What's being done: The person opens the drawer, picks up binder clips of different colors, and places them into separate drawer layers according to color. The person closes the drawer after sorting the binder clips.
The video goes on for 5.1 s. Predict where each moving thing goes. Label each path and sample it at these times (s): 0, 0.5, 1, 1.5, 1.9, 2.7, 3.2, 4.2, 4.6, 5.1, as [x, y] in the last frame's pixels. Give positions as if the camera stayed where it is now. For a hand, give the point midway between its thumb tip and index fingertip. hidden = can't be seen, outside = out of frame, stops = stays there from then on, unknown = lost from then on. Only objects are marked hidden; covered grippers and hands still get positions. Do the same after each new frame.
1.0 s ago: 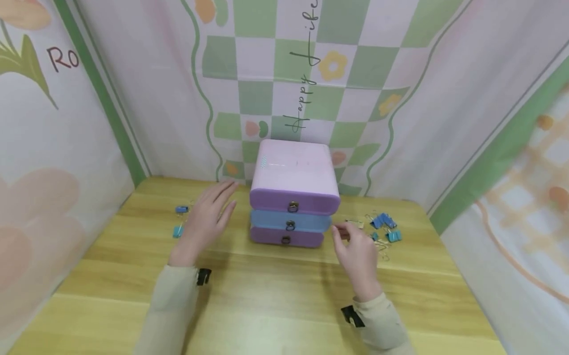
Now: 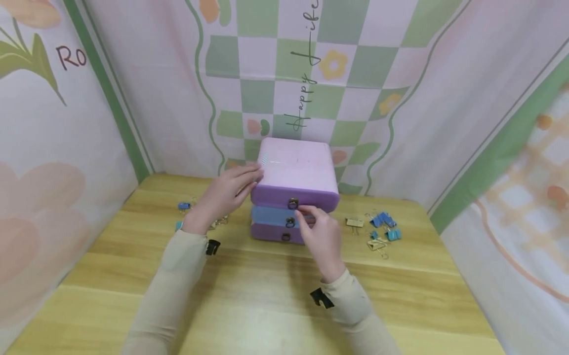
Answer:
purple top drawer: [294, 200] [294, 198] [294, 199] [294, 200] [294, 201] [294, 204] [293, 209] stops
right hand: [309, 209] [305, 206] [301, 206] [301, 209] [302, 210] [301, 216] [301, 222] [300, 230] [300, 231] [306, 233]

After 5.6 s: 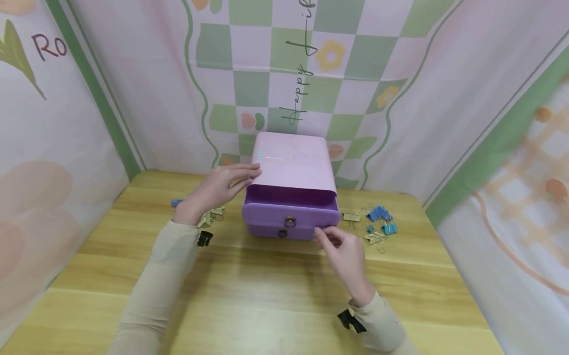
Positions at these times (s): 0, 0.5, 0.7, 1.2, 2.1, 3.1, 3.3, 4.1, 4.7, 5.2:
small teal binder clip: [371, 229] [371, 229] hidden hidden hidden hidden hidden [367, 221] [365, 214] [358, 205]
right hand: [327, 232] [351, 231] [360, 229] [370, 221] [379, 220] [380, 224] [381, 224] [384, 220] [382, 213] [375, 202]

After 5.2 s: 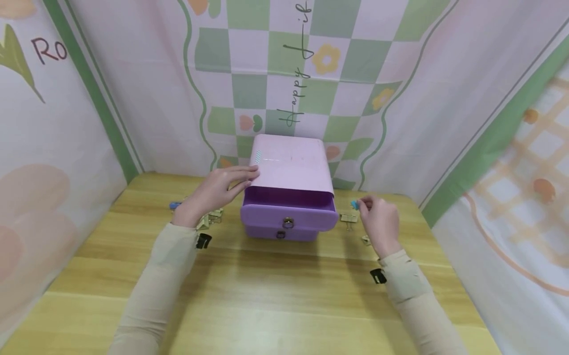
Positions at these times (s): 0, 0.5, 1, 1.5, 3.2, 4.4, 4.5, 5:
small teal binder clip: [355, 205] [350, 198] [345, 191] [334, 190] [301, 203] [308, 205] [309, 205] hidden
right hand: [371, 201] [367, 194] [363, 188] [351, 188] [316, 197] [322, 200] stops

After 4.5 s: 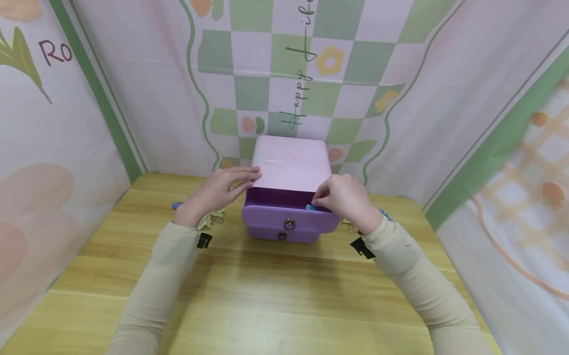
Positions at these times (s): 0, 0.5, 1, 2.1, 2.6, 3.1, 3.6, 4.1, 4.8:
right hand: [324, 204] [326, 207] [336, 199] [377, 195] [387, 203] [396, 210] [399, 217] [402, 222] [403, 222]

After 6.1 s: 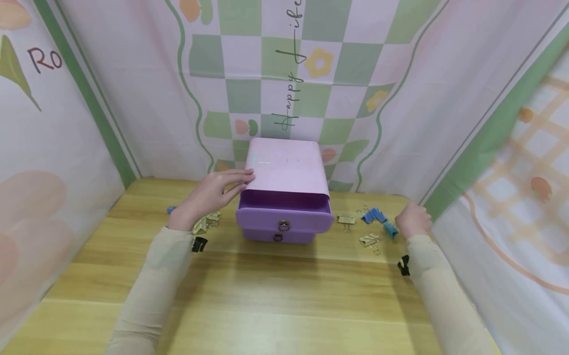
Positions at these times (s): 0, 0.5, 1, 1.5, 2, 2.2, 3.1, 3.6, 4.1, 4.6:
large teal binder clip: [390, 230] [387, 224] [382, 220] [377, 215] [370, 209] [368, 206] [355, 198] [344, 196] [330, 197] [321, 200]
right hand: [415, 221] [414, 220] [409, 215] [398, 209] [391, 199] [389, 196] [378, 186] [365, 181] [349, 183] [337, 187]

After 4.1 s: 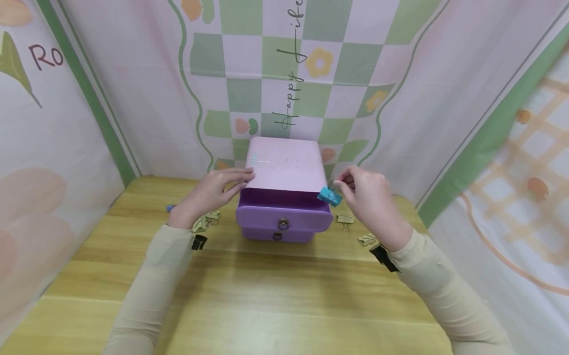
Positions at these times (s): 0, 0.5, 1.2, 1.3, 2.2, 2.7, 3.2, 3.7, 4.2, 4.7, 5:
large teal binder clip: [330, 196] [321, 199] [314, 204] [312, 206] [301, 205] [297, 206] stops
right hand: [348, 182] [337, 186] [325, 195] [324, 196] [313, 197] [308, 197] [313, 192] [322, 182] [328, 178] [326, 185] [325, 185]

